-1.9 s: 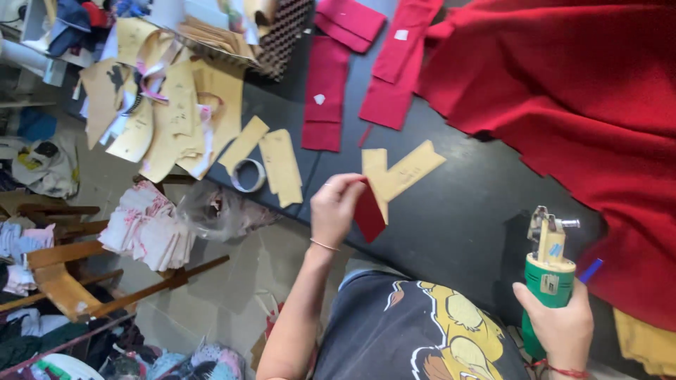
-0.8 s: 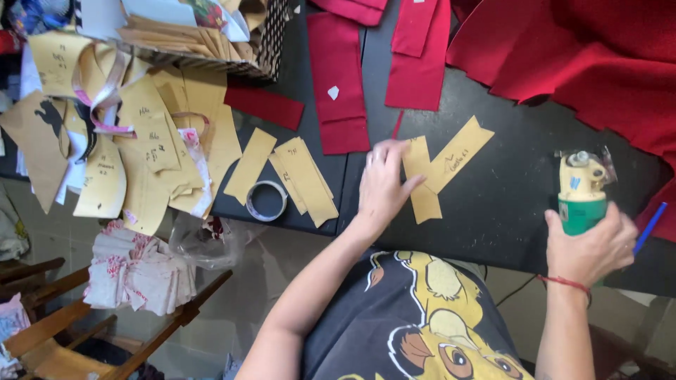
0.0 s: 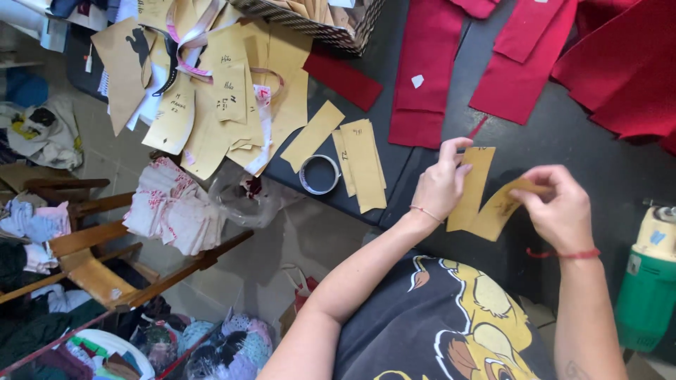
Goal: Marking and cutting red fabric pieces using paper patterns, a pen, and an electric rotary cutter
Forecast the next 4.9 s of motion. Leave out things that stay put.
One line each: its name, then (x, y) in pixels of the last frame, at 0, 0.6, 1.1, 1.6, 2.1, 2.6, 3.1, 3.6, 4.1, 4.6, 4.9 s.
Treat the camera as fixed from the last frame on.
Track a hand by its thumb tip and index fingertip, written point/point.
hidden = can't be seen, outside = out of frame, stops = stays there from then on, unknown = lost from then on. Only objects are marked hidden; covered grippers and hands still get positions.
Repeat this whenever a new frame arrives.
large red fabric sheet: (623, 63) (623, 63) (623, 63) outside outside stops
small paper pattern marked L Cuello: (505, 205) (356, 141) (343, 145) stops
small notched paper pattern: (470, 188) (350, 130) hidden hidden hidden hidden hidden hidden hidden hidden hidden
left hand: (469, 167)/(469, 143) (363, 143)/(353, 109) outside outside outside outside outside outside outside outside outside
right hand: (509, 193)/(525, 176) (669, 238)/(675, 229) outside outside outside outside outside outside outside outside outside

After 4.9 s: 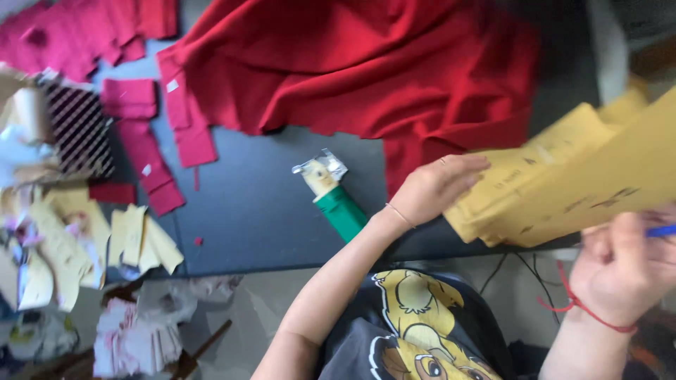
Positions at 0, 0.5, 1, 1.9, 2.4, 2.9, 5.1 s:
blue pen: (660, 231) (319, 183) (258, 91) hidden hidden hidden (552, 164)
large red fabric sheet: (359, 74) (359, 74) (359, 74) (370, 40) outside (320, 67) (316, 98)
long paper pattern marked 2XL: (602, 179) (245, 206) (180, 217) (192, 219) stops
stack of yellow paper patterns: (523, 174) (451, 208) stops
left hand: (468, 185)/(483, 164) (222, 207)/(214, 187) (172, 190)/(165, 175) (255, 101)/(260, 108) outside (223, 137)/(208, 119) (201, 231)/(217, 231)
right hand: (621, 215)/(629, 221) (307, 180)/(308, 181) (271, 107)/(251, 87) unknown

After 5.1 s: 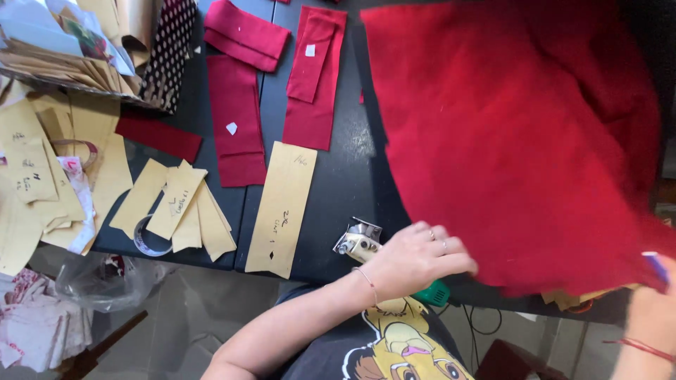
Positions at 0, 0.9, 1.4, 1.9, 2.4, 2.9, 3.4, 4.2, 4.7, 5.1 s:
blue pen: (657, 267) (403, 210) (393, 183) (432, 138) (436, 135) (503, 120) (421, 70) (449, 147) (396, 97) (430, 191)
large red fabric sheet: (518, 148) (502, 154) stops
long paper pattern marked 2XL: (281, 209) (287, 195) (348, 132) (399, 109) (401, 109) (399, 109) (399, 112) (402, 120) (395, 115) (399, 113)
left hand: (466, 261)/(470, 263) (316, 203)/(299, 180) (339, 144)/(333, 131) (358, 127)/(370, 116) (400, 136)/(401, 103) (404, 140)/(401, 101) (407, 143)/(400, 65) (391, 73)/(392, 69) (354, 64)/(366, 68) (371, 64)/(378, 70)
right hand: (639, 276)/(632, 252) (399, 213)/(396, 213) (359, 184)/(367, 170) (422, 136)/(428, 109) (422, 133)/(427, 108) (502, 95)/(473, 99) (413, 57)/(406, 50) (430, 127)/(427, 113) (371, 80)/(367, 77) (403, 170)/(398, 168)

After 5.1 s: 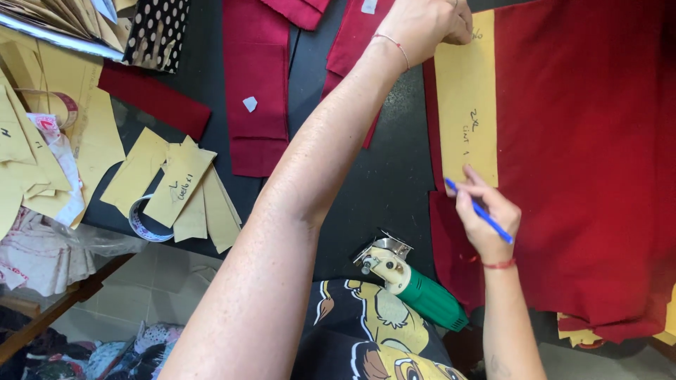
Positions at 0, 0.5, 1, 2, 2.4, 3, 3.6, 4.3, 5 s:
green electric rotary cutter: (414, 285) (414, 285) (414, 285) (414, 285) (414, 285) (414, 285) (395, 274) (393, 242) (439, 229)
blue pen: (481, 211) (521, 223) (489, 201) (548, 193) stops
long paper pattern marked 2XL: (467, 103) (468, 96) (468, 99) (450, 94) (675, 277) outside hidden hidden hidden
left hand: (446, 26)/(454, 36) (463, 148)/(483, 130) (447, 188)/(491, 167) (498, 139)/(499, 140) (618, 299)/(665, 300) (516, 316)/(519, 309) (388, 176)/(391, 174) (435, 175)/(450, 178) (434, 172)/(440, 175)
right hand: (460, 191)/(454, 187) (496, 208)/(504, 201) (465, 200)/(470, 194) (522, 219)/(557, 214) (650, 336)/(654, 338) (640, 377)/outside (385, 298)/(420, 280) (380, 221)/(399, 235) (440, 202)/(449, 215)

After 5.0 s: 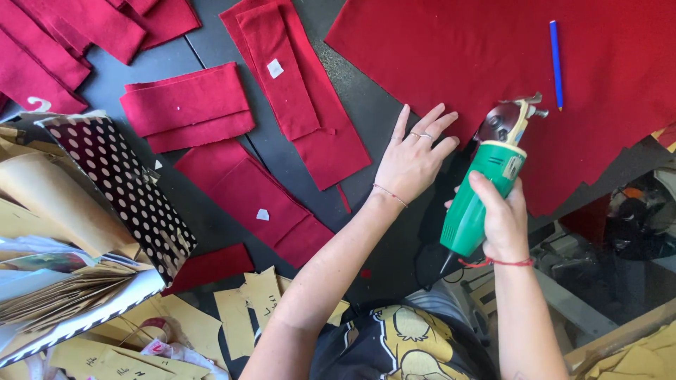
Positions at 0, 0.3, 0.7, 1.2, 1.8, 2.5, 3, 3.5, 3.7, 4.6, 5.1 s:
green electric rotary cutter: (489, 182) (509, 148) (554, 156) (561, 104) (512, 48) outside (538, 220) (516, 235) (489, 235) (466, 207) (450, 175)
long red fabric rectangle: hidden hidden hidden hidden hidden (437, 90) (427, 133) (427, 169) (419, 162) (402, 147) (420, 167)
left hand: (445, 145)/(453, 144) (445, 144)/(452, 142) (464, 157)/(467, 142) (469, 143)/(471, 150) (472, 142)/(474, 148) (464, 165)/(471, 165) (454, 206)/(443, 204) (411, 220)/(422, 229) (408, 214)/(420, 221) (416, 215)/(413, 219) (413, 227)/(410, 229)
right hand: (473, 171)/(489, 167) (496, 138)/(507, 138) (548, 182)/(550, 152) (577, 134)/(569, 101) (522, 81)/(519, 56) (449, 24)/outside (541, 263)/(539, 232) (521, 282)/(522, 249) (481, 281)/(494, 249) (436, 261)/(459, 220) (409, 236)/(432, 199)

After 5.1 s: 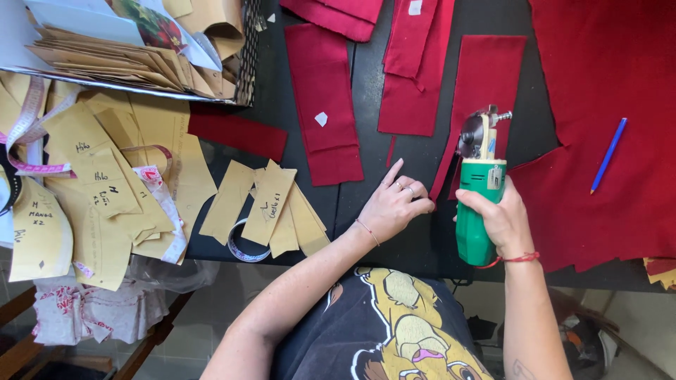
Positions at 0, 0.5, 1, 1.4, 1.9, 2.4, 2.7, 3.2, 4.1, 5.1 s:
green electric rotary cutter: (482, 185) (491, 138) (497, 93) (494, 112) (553, 224) (551, 220) (492, 230) (413, 266) (351, 216) (358, 228)
long red fabric rectangle: (488, 95) (488, 95) (488, 95) (488, 95) (488, 95) (488, 95) (488, 95) (488, 95) (488, 95) (502, 212)
long narrow red fabric strip: (445, 164) (447, 144) (451, 121) (422, 178) (434, 165) (420, 87) (325, 276) hidden hidden hidden
tiny square red fabric scrap: (358, 230) (358, 230) (358, 230) (358, 230) (358, 230) (358, 230) (358, 230) (366, 219) hidden hidden
left hand: (431, 205)/(428, 205) (430, 207)/(426, 207) (429, 209)/(428, 210) (397, 177)/(391, 170) (417, 186)/(408, 174) (412, 104)/(404, 93) (334, 276)/(327, 278) (340, 250)/(342, 244) (171, 321)/(169, 318) (268, 181)/(265, 171)
right hand: (440, 193)/(468, 183) (448, 146)/(473, 137) (473, 98)/(484, 95) (476, 127)/(486, 115) (532, 238)/(539, 226) (532, 239)/(546, 219) (475, 255)/(489, 234) (390, 283)/(402, 268) (341, 248)/(369, 227) (519, 211)/(536, 196)

